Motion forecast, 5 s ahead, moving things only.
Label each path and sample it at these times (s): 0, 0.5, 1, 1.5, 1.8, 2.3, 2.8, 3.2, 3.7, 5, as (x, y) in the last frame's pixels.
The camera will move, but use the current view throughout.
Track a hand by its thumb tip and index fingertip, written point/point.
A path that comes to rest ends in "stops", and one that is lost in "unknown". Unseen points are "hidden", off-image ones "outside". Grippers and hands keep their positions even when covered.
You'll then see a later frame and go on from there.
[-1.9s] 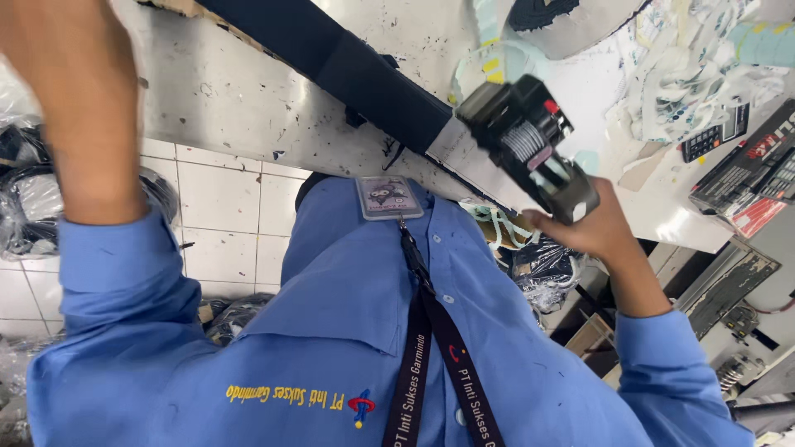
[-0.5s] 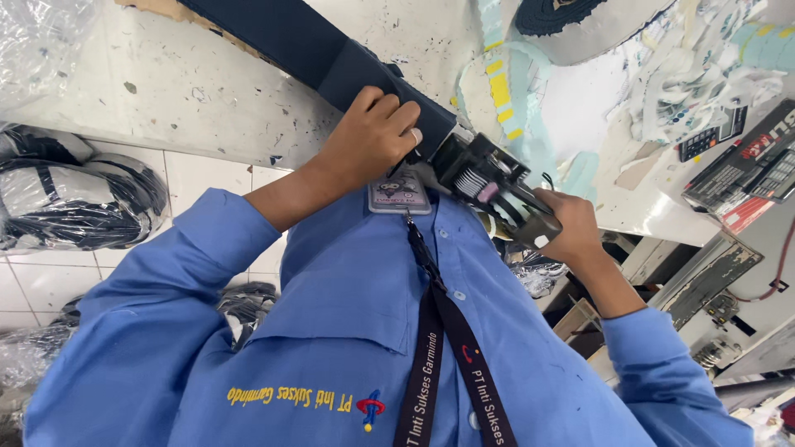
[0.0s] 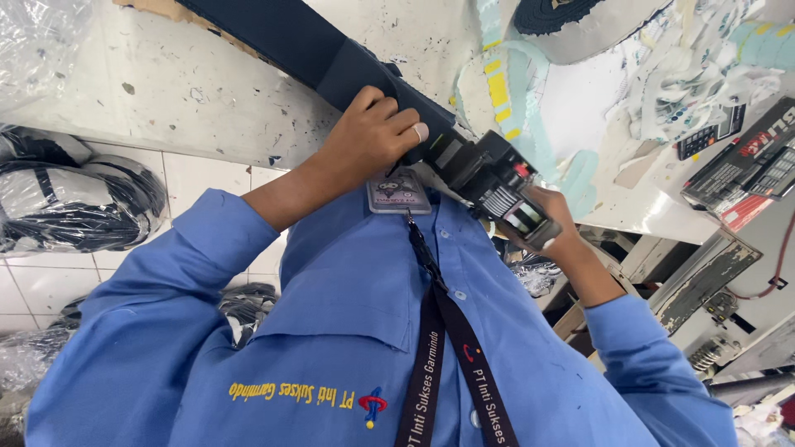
left hand: (419, 121)/(406, 135) (415, 121)/(406, 135) (423, 123)/(407, 132) (418, 122)/(405, 134) (419, 120)/(407, 134) (418, 121)/(405, 133) (419, 121)/(401, 137) (413, 122)/(400, 140) (211, 27)/(173, 0) (417, 125)/(407, 137)
right hand: (496, 222)/(504, 205) (512, 226)/(519, 206) (502, 230)/(508, 208) (518, 227)/(519, 198) (511, 233)/(516, 192) (505, 225)/(510, 209) (512, 234)/(517, 199) (524, 233)/(528, 209) (510, 237)/(515, 213) (513, 231)/(524, 210)

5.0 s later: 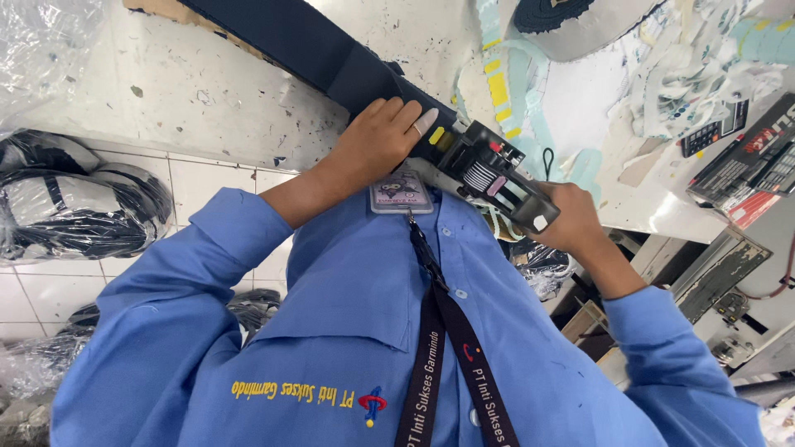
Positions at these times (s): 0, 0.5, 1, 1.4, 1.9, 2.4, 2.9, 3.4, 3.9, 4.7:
black handheld label gun: (497, 176) (508, 183) (536, 89) (495, 63) (500, 73) (503, 61) (544, 148) (511, 182) (503, 174) (491, 170)
long navy fabric bundle with white tag: (360, 79) (363, 80) (365, 78) (363, 78) (367, 87) (372, 82) (396, 100) (379, 78) (371, 71) (368, 72)
left hand: (419, 121)/(410, 132) (420, 127)/(412, 136) (426, 129)/(420, 134) (415, 129)/(414, 137) (418, 132)/(419, 136) (422, 120)/(447, 112) (188, 15)/(182, 5) (431, 121)/(425, 128) (429, 116)/(420, 128) (434, 112)/(419, 124)
right hand: (516, 227)/(526, 206) (515, 221)/(521, 206) (529, 146)/(550, 134) (503, 115)/(530, 102) (441, 141)/(447, 137) (518, 135)/(552, 114) (541, 206)/(547, 190) (521, 228)/(524, 198) (521, 220)/(527, 194) (520, 218)/(523, 190)

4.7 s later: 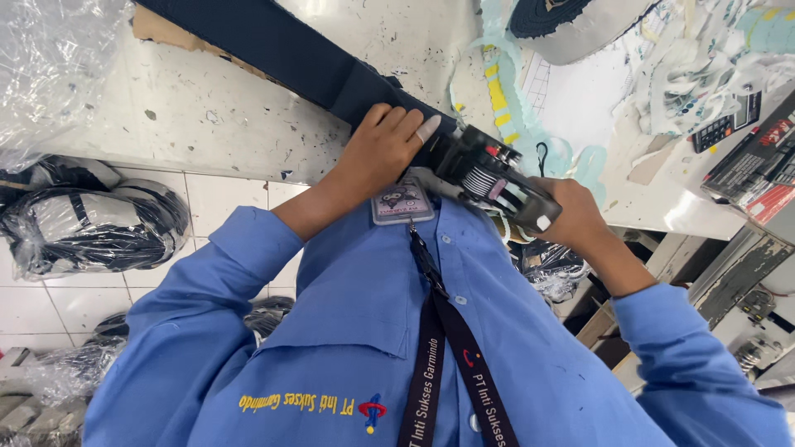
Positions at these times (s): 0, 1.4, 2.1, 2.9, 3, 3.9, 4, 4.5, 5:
black handheld label gun: (492, 176) (511, 179) (499, 171) (510, 182) (514, 181) (501, 171) (512, 171) (516, 181) (551, 189)
long navy fabric bundle with white tag: (363, 92) (365, 95) (364, 92) (371, 97) (369, 96) (370, 96) (370, 91) (375, 96) (388, 113)
left hand: (429, 126)/(414, 138) (427, 127)/(413, 139) (425, 128)/(419, 137) (426, 117)/(428, 122) (428, 122)/(419, 136) (425, 127)/(418, 136) (429, 123)/(419, 137) (424, 128)/(420, 143) (443, 162)/(458, 126)
right hand: (523, 224)/(525, 195) (526, 225)/(536, 207) (522, 222)/(531, 196) (546, 233)/(551, 213) (546, 226)/(553, 209) (524, 216)/(539, 195) (540, 218)/(557, 200) (545, 222)/(559, 207) (589, 249)/(604, 232)

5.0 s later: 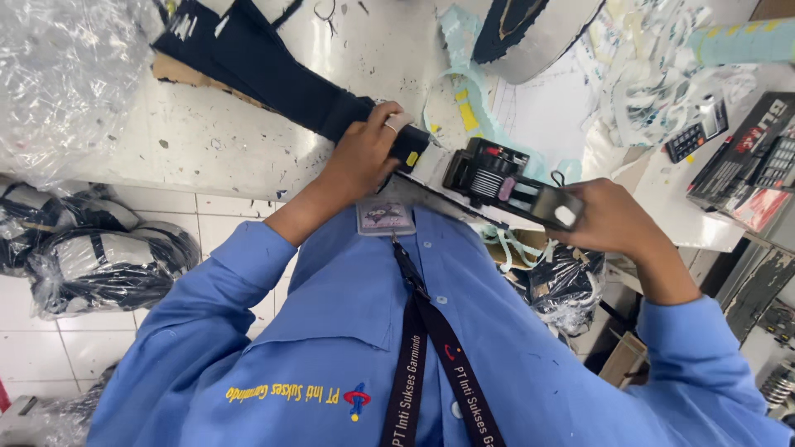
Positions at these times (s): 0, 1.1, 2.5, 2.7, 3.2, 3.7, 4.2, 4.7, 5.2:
black handheld label gun: (507, 184) (606, 187) (594, 196) (594, 202) (600, 121) (609, 89) (610, 101) stops
long navy fabric bundle with white tag: (348, 117) (444, 151) (444, 151) (444, 151) (413, 162) (365, 145) (361, 149) (343, 136) (339, 141)
left hand: (404, 162)/(412, 129) (678, 263)/(747, 194) (674, 272)/(727, 193) (670, 282)/(731, 209) (449, 164)/(430, 129) (276, 62)/(257, 2) (351, 172)/(373, 98) (319, 151)/(339, 95) (355, 180)/(334, 113)
right hand: (545, 234)/(558, 219) outside/(752, 271) (787, 279)/(736, 236) (750, 279)/(697, 230) (617, 182)/(660, 169) (600, 132)/(633, 149) (494, 196)/(530, 172) (458, 225)/(493, 179) (479, 239)/(505, 197)

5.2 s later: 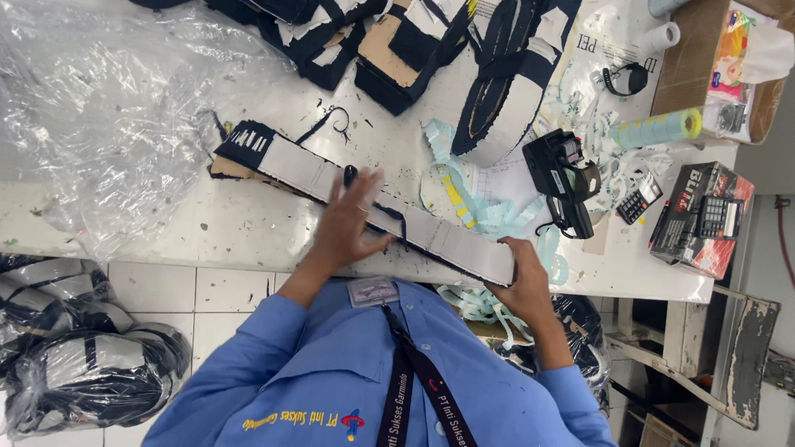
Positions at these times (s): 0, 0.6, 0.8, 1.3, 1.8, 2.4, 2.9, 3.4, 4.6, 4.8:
long navy fabric bundle with white tag: (366, 209) (322, 198) (328, 202) (413, 209) (427, 179) (483, 44) (464, 77) stops
light blue label backing strip: (478, 209) (478, 209) (478, 209) (478, 209) (478, 209) (478, 209) (478, 209) (478, 209) (482, 208) (469, 251)
white printed fabric strip: hidden hidden hidden hidden outside outside outside hidden (316, 188) (309, 187)
squarish navy bundle with brown paper: (410, 50) (410, 50) (410, 50) (410, 50) (433, 20) (415, 4) (396, 35) stops
left hand: (383, 233)/(370, 182) (375, 246)/(360, 218) (319, 235)/(305, 230) (439, 201)/(401, 181) (455, 65)/(475, 49) (449, 44)/(459, 15) outside unknown
right hand: (484, 282)/(500, 242) (267, 206)/(253, 121) (334, 215)/(336, 159) (424, 204)/(436, 220) (408, 204)/(476, 169) (484, 21)/outside (503, 70)/(523, 50) (610, 52)/(641, 36) (465, 222)/(487, 194) (487, 292)/(484, 280)

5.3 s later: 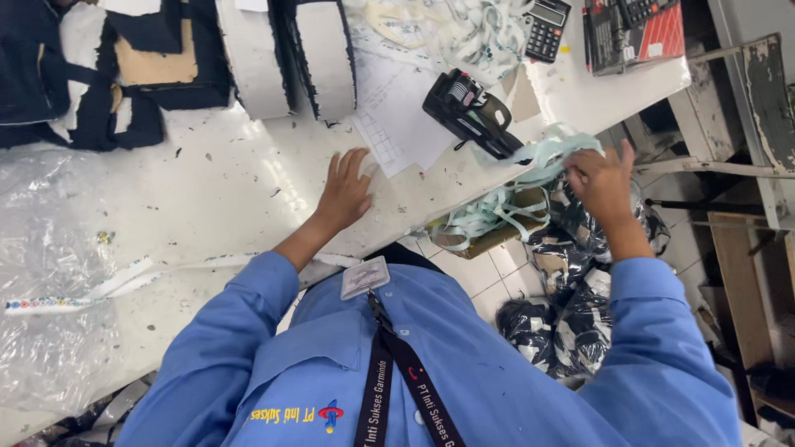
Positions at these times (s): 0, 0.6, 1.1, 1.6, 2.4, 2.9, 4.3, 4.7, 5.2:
long navy fabric bundle with white tag: (258, 56) (258, 56) (258, 56) (258, 56) (258, 56) (241, 23) (232, 40) outside (264, 6)
folded navy fabric bundle with dark band: (320, 56) (320, 56) (320, 56) (320, 56) (320, 56) outside (238, 218) (233, 205) (242, 188)
light blue label backing strip: (534, 168) (495, 207) (495, 207) (495, 207) (495, 207) (495, 207) (495, 207) hidden hidden
white printed fabric strip: (205, 262) (205, 262) (289, 257) (244, 248) (223, 199) (135, 238) stops
left hand: (367, 195)/(373, 168) (472, 121)/(475, 98) (351, 211)/(341, 204) (238, 246)/(234, 250) (74, 244)/(33, 214) (254, 94)/(180, 34) (221, 224)/(200, 228) (212, 188)/(143, 195) outside/(210, 20)
right hand: (569, 174)/(568, 169) (722, 217)/(715, 210) (430, 210)/(426, 203) (320, 236)/(319, 233) (367, 134)/(381, 150) (274, 35)/outside (232, 193)/(263, 175) (213, 39)/outside (313, 47)/(303, 31)

